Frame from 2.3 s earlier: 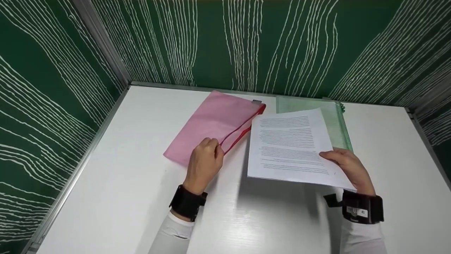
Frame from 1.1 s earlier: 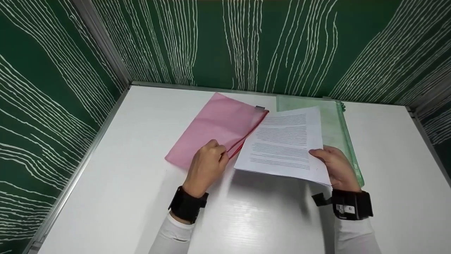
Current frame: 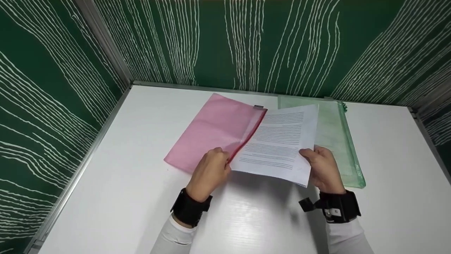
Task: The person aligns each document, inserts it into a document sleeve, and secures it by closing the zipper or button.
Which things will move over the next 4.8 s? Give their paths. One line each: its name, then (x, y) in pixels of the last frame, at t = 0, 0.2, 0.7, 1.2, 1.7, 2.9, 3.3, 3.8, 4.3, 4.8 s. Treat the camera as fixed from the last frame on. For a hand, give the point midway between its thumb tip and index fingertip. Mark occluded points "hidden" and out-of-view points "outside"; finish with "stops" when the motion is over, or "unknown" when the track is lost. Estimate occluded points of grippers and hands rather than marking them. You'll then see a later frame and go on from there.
pink document sleeve with red zipper: (215, 133) (216, 133) (213, 136) (212, 139) (204, 139) (210, 141) (221, 141) (227, 142) (235, 146) (236, 147)
white printed paper document: (276, 144) (274, 143) (267, 145) (262, 149) (255, 152) (254, 151) (254, 150) (253, 150) (252, 151) (249, 151)
left hand: (235, 163) (238, 164) (242, 166) (241, 170) (236, 166) (240, 161) (244, 164) (253, 166) (259, 171) (258, 171)
right hand: (307, 146) (306, 146) (296, 147) (289, 152) (283, 155) (282, 154) (282, 153) (281, 152) (279, 154) (286, 162)

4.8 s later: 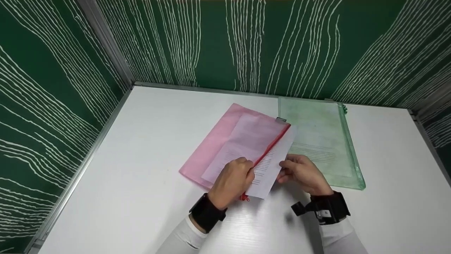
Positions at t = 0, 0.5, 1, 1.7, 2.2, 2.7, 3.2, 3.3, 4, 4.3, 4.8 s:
white printed paper document: (249, 152) (246, 151) (244, 151) (242, 151) (240, 150) (239, 149) stops
left hand: (258, 172) (261, 173) (264, 174) (267, 173) (264, 168) (259, 161) (263, 164) (263, 165) (263, 171) stops
right hand: (286, 163) (286, 166) (281, 164) (277, 162) (278, 162) (264, 186) (260, 184) (261, 181) (265, 171) stops

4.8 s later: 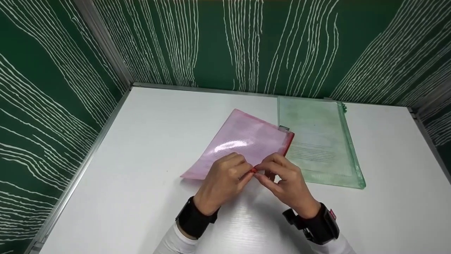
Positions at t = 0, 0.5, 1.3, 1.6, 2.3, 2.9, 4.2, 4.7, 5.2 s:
right hand: (265, 172) (268, 173) (270, 174) (271, 173) (271, 170) (273, 167) (277, 163) stops

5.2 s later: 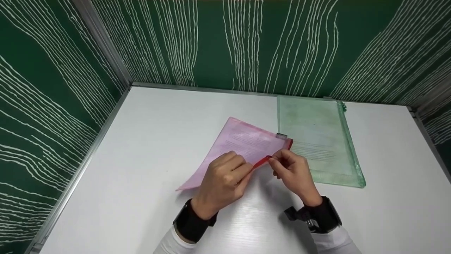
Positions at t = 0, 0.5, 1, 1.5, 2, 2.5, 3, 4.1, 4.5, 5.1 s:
left hand: (260, 168) (259, 168) (258, 168) (256, 168) (254, 167) (253, 168) (253, 167) (250, 166) stops
right hand: (280, 161) (282, 159) (284, 159) (284, 158) (285, 158) (288, 157) (289, 155) stops

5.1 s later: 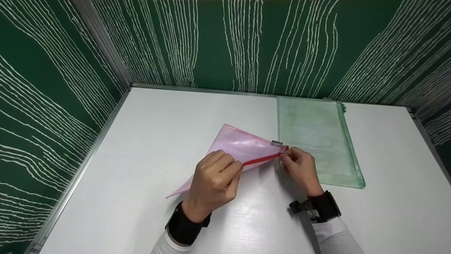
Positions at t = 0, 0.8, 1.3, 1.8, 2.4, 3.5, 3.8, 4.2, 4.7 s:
left hand: (248, 166) (247, 167) (244, 167) (242, 166) (240, 167) stops

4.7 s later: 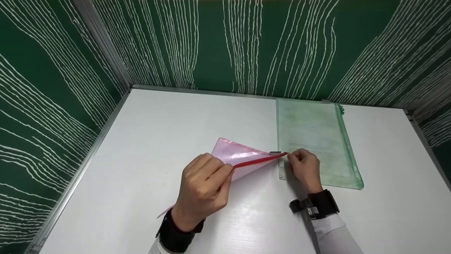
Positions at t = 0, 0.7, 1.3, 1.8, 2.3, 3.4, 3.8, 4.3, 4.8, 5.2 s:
pink document sleeve with red zipper: (226, 162) (228, 161) (235, 163) (240, 175) (242, 175) (271, 138) (272, 138) (259, 122) (244, 116) (240, 120)
white printed paper document: (228, 162) (229, 160) (235, 163) (240, 175) (240, 175) (268, 137) (270, 136) (257, 121) (242, 115) (238, 119)
left hand: (239, 168) (240, 165) (251, 169) (277, 193) (293, 216) (235, 159) (237, 158) (228, 148) (217, 142) (214, 141)
right hand: (299, 155) (298, 155) (280, 160) (276, 163) (278, 170) (311, 140) (312, 137) (300, 143) (287, 153) (282, 152)

